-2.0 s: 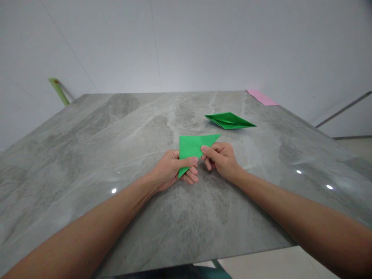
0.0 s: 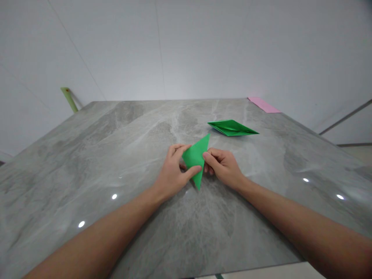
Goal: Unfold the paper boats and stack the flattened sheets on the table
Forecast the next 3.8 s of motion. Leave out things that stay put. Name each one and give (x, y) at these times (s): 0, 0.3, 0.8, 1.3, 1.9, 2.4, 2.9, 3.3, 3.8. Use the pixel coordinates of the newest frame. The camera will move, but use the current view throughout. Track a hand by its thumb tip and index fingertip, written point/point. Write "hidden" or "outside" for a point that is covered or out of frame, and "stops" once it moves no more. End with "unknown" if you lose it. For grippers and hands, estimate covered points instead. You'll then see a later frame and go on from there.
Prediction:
green folded paper boat: (197, 159) (191, 158) (195, 155) (193, 158) (190, 159) (197, 162) (200, 168) (194, 166) (195, 164)
left hand: (201, 168)/(195, 149) (205, 173)/(204, 159) (201, 175)/(209, 150) (203, 172)/(203, 146) (189, 161)/(191, 153) (198, 166)/(194, 148) (203, 173)/(197, 175) (193, 158)/(191, 162) (194, 160)/(195, 162)
right hand: (202, 154)/(207, 170) (195, 167)/(196, 162) (193, 170)/(197, 155) (197, 166)/(195, 148) (204, 158)/(193, 149) (201, 157)/(200, 140) (198, 160)/(200, 167) (195, 164)/(200, 170) (199, 161)/(195, 162)

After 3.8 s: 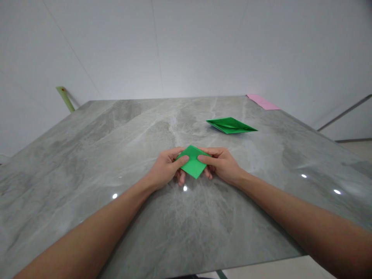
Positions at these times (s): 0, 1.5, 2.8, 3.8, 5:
green folded paper boat: (194, 162) (195, 159) (190, 180) (196, 157) (192, 157)
left hand: (192, 158)/(193, 160) (202, 165)/(199, 175) (193, 152)/(187, 170) (203, 164)/(196, 153) (189, 153)/(186, 158)
right hand: (198, 159)/(193, 160) (193, 161)/(200, 175) (189, 179)/(209, 184) (195, 161)/(209, 177) (201, 151)/(204, 160)

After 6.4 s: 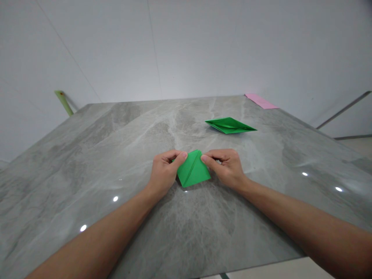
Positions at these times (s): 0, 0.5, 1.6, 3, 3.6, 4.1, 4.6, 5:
green folded paper boat: (193, 169) (192, 168) (200, 182) (192, 164) (197, 165) (191, 174) (185, 185) (183, 200)
left hand: (187, 155)/(189, 161) (184, 152)/(185, 159) (181, 145)/(194, 160) (193, 155)/(190, 171) (191, 154)/(188, 170) (201, 168)/(195, 170) (200, 168)/(199, 177) (203, 173)/(205, 185)
right hand: (202, 157)/(206, 170) (203, 154)/(208, 167) (210, 144)/(210, 147) (190, 167)/(204, 183) (190, 180)/(209, 193) (195, 167)/(211, 184) (197, 166)/(204, 178) (197, 164)/(206, 177)

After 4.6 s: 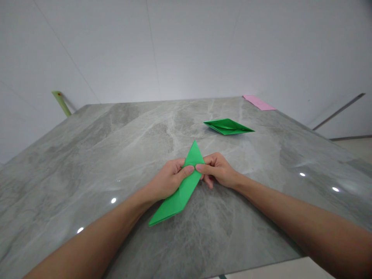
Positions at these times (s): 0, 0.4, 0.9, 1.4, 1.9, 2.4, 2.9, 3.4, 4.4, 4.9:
green folded paper boat: (184, 186) (182, 201) (181, 201) (187, 186) (193, 185) (193, 174) (167, 151) (171, 153) (181, 169) (196, 184)
left hand: (198, 169)/(198, 179) (201, 174)/(203, 187) (198, 168)/(195, 180) (199, 166)/(200, 181) (199, 164)/(199, 184) (198, 166)/(187, 189) (167, 148)/(172, 175) (173, 149)/(177, 174) (182, 149)/(178, 144) (189, 165)/(189, 151)
right hand: (195, 167)/(203, 180) (195, 165)/(204, 178) (195, 156)/(204, 176) (195, 160)/(204, 173) (194, 161)/(204, 180) (195, 174)/(201, 187) (189, 185)/(204, 196) (188, 179)/(196, 190) (193, 170)/(189, 165) (237, 129)/(243, 119)

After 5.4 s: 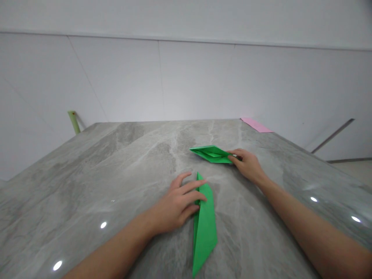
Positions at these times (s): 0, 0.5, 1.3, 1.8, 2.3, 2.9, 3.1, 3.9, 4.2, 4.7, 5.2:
green folded paper boat: (205, 223) (197, 184) (196, 191) (187, 196) (184, 199) (181, 193) (180, 197) (174, 191) (176, 192) stops
stack of nested green and blue paper boats: (214, 155) (196, 170) (193, 175) (196, 176) (192, 176) stops
left hand: (194, 204)/(208, 203) (176, 175)/(185, 175) (182, 177)/(188, 159) (172, 172)/(165, 157) (166, 177)/(171, 172) (164, 170)/(160, 163) (167, 170)/(162, 166) (175, 171)/(164, 164) (178, 172)/(168, 165) stops
right hand: (229, 157)/(224, 154) (214, 176)/(205, 172) (208, 179)/(202, 177) (208, 178)/(198, 170) (199, 189)/(194, 174) (198, 202)/(195, 168) (196, 206)/(193, 168) (195, 207)/(193, 166) stops

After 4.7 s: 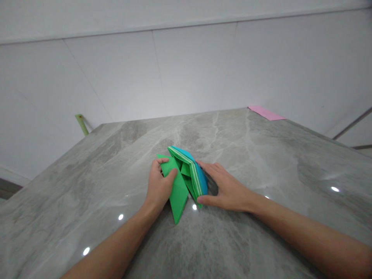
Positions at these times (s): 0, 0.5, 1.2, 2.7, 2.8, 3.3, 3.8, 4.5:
green folded paper boat: (177, 188) (177, 190) (184, 190) (198, 158) (193, 155) (198, 158) (198, 154) (193, 166)
stack of nested green and blue paper boats: (191, 173) (192, 174) (199, 175) (198, 170) (193, 167) (198, 172) (199, 165) (190, 173)
left hand: (177, 168)/(168, 161) (177, 169)/(170, 161) (185, 171)/(176, 161) (182, 162)/(183, 174) (178, 160)/(180, 172) (193, 172)/(189, 161) (181, 163)/(182, 163) (182, 161)/(181, 159)
right hand: (197, 204)/(194, 162) (197, 204)/(193, 162) (199, 191)/(200, 154) (224, 148)/(205, 165) (227, 147)/(206, 161) (207, 168)/(206, 165) (210, 163)/(206, 159) (200, 167)/(208, 175)

